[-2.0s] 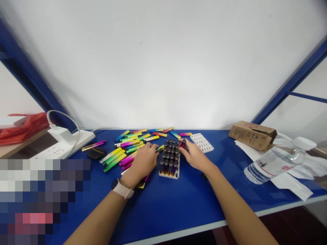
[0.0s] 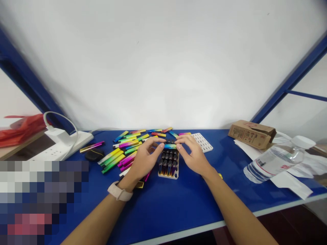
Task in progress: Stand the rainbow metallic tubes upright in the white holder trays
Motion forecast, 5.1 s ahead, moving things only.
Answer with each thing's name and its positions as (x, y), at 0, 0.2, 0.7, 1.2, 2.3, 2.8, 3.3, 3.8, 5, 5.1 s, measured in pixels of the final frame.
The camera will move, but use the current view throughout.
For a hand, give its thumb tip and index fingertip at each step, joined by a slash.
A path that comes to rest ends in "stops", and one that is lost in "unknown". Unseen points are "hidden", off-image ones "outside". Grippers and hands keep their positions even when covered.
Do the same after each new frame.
blue and gold metallic tube: (171, 146) (171, 146) (185, 134) (189, 139) (195, 143) (196, 143) (193, 142) hidden (180, 149) (179, 149)
gold and silver metallic tube: (150, 139) (150, 139) (150, 139) (150, 139) hidden hidden hidden hidden (154, 141) (155, 143)
left hand: (164, 145)/(166, 142) (162, 143)/(164, 143) (162, 143)/(163, 142) (177, 174)/(168, 134) (171, 160)/(161, 130) (171, 160)/(162, 132) (169, 156)/(162, 131) (152, 137)/(154, 131) (155, 149)/(157, 143) (154, 149)/(156, 143)
right hand: (179, 145)/(175, 145) (177, 148)/(172, 142) (187, 137)/(187, 134) (185, 138)/(185, 136) (193, 133)/(194, 149) (194, 135)/(195, 148) (196, 132)/(189, 145) unknown

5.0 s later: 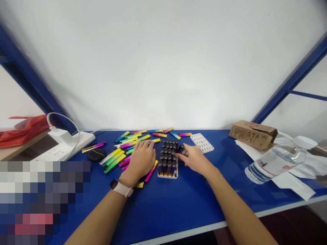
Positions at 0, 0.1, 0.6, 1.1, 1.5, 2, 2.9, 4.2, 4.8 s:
gold and silver metallic tube: (155, 141) (156, 144) (155, 140) (165, 142) (182, 143) (197, 143) (197, 143) (183, 149) (180, 152)
left hand: (156, 149)/(158, 143) (155, 149)/(157, 144) (156, 145)/(156, 143) (167, 148)/(164, 142) (170, 151)/(170, 142) (159, 143)/(160, 137) (160, 144)/(160, 140) (155, 148)/(158, 142) (158, 154)/(160, 156)
right hand: (176, 154)/(184, 156) (176, 155)/(184, 157) (179, 159)/(182, 157) (181, 144)/(178, 140) (188, 139)/(184, 138) (201, 130)/(192, 144) (195, 136)/(197, 148) (176, 152)/(178, 152) (175, 160)/(178, 153)

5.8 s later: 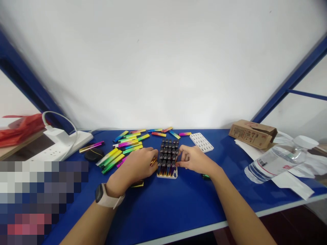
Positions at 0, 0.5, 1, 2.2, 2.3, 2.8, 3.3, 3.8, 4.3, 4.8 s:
magenta and gold metallic tube: (153, 163) (151, 160) (148, 158) (151, 140) (155, 140) (179, 143) (198, 140) (198, 143) (194, 146) (183, 158)
left hand: (154, 161)/(155, 162) (149, 160)/(154, 158) (150, 150)/(156, 146) (155, 144)/(157, 138) (160, 144)/(159, 136) (175, 159)/(173, 144) (177, 172)/(169, 137) (175, 173)/(166, 135) (170, 163)/(163, 131) (166, 154)/(160, 129)
right hand: (176, 165)/(179, 159) (177, 163)/(180, 159) (181, 162)/(181, 160) (184, 147)/(180, 147) (182, 147)/(177, 147) (186, 141)/(181, 141) (199, 131)/(191, 142) (197, 135)/(196, 147) (190, 136)/(190, 146) (175, 159)/(185, 170)

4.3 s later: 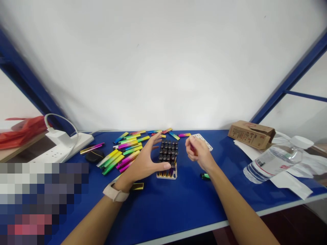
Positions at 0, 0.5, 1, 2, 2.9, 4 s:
magenta and gold metallic tube: (192, 146) (182, 158) (181, 161) (178, 162) stops
green and gold metallic tube: hidden hidden hidden (148, 162) (153, 150) (151, 146)
left hand: (170, 164)/(162, 133) (166, 155)/(159, 131) (156, 140)/(152, 130) (151, 161)/(150, 158) (156, 152)/(156, 152) (155, 147)/(157, 143)
right hand: (189, 137)/(189, 147) (175, 159)/(185, 171) (176, 170)/(176, 168) (175, 170)/(181, 171) (175, 171)/(181, 170) (178, 167)/(183, 168)

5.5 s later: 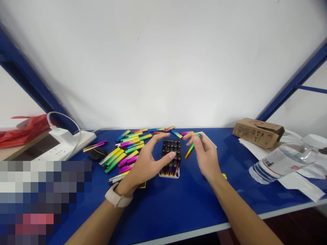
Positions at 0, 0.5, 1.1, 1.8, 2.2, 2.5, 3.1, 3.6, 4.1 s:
green and gold metallic tube: (192, 147) (197, 142) (194, 143) (195, 145) (193, 151) (189, 151) (183, 160) (180, 162) (179, 164)
left hand: (174, 155)/(172, 136) (177, 175)/(168, 134) (175, 169)/(165, 134) (173, 171)/(161, 129) (167, 154)/(157, 127) (159, 142)/(155, 126) (157, 139)/(156, 128) (166, 148)/(164, 133) (168, 179)/(164, 134)
right hand: (193, 137)/(189, 143) (199, 130)/(194, 140) (194, 133)/(193, 148) (194, 136)/(193, 149) (189, 138)/(187, 147) (183, 147)/(187, 156) (176, 167)/(179, 169) (176, 169)/(183, 174) (179, 175)/(183, 165)

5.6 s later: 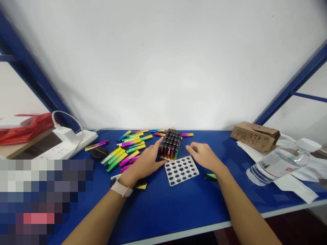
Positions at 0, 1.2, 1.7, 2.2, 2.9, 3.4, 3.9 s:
white holder tray filled with tubes: (170, 146) (178, 148) (188, 144) (208, 140) (209, 137) stops
left hand: (168, 162)/(165, 137) (167, 161)/(170, 142) (165, 159)/(169, 143) (164, 159)/(169, 145) (145, 141)/(142, 131) (143, 142)/(138, 132) (148, 146)/(147, 138)
right hand: (186, 146)/(191, 156) (179, 160)/(187, 132) (187, 153)/(196, 132) (203, 145)/(216, 133) (201, 138)/(225, 131) (174, 133)/(177, 125) (167, 139)/(168, 134)

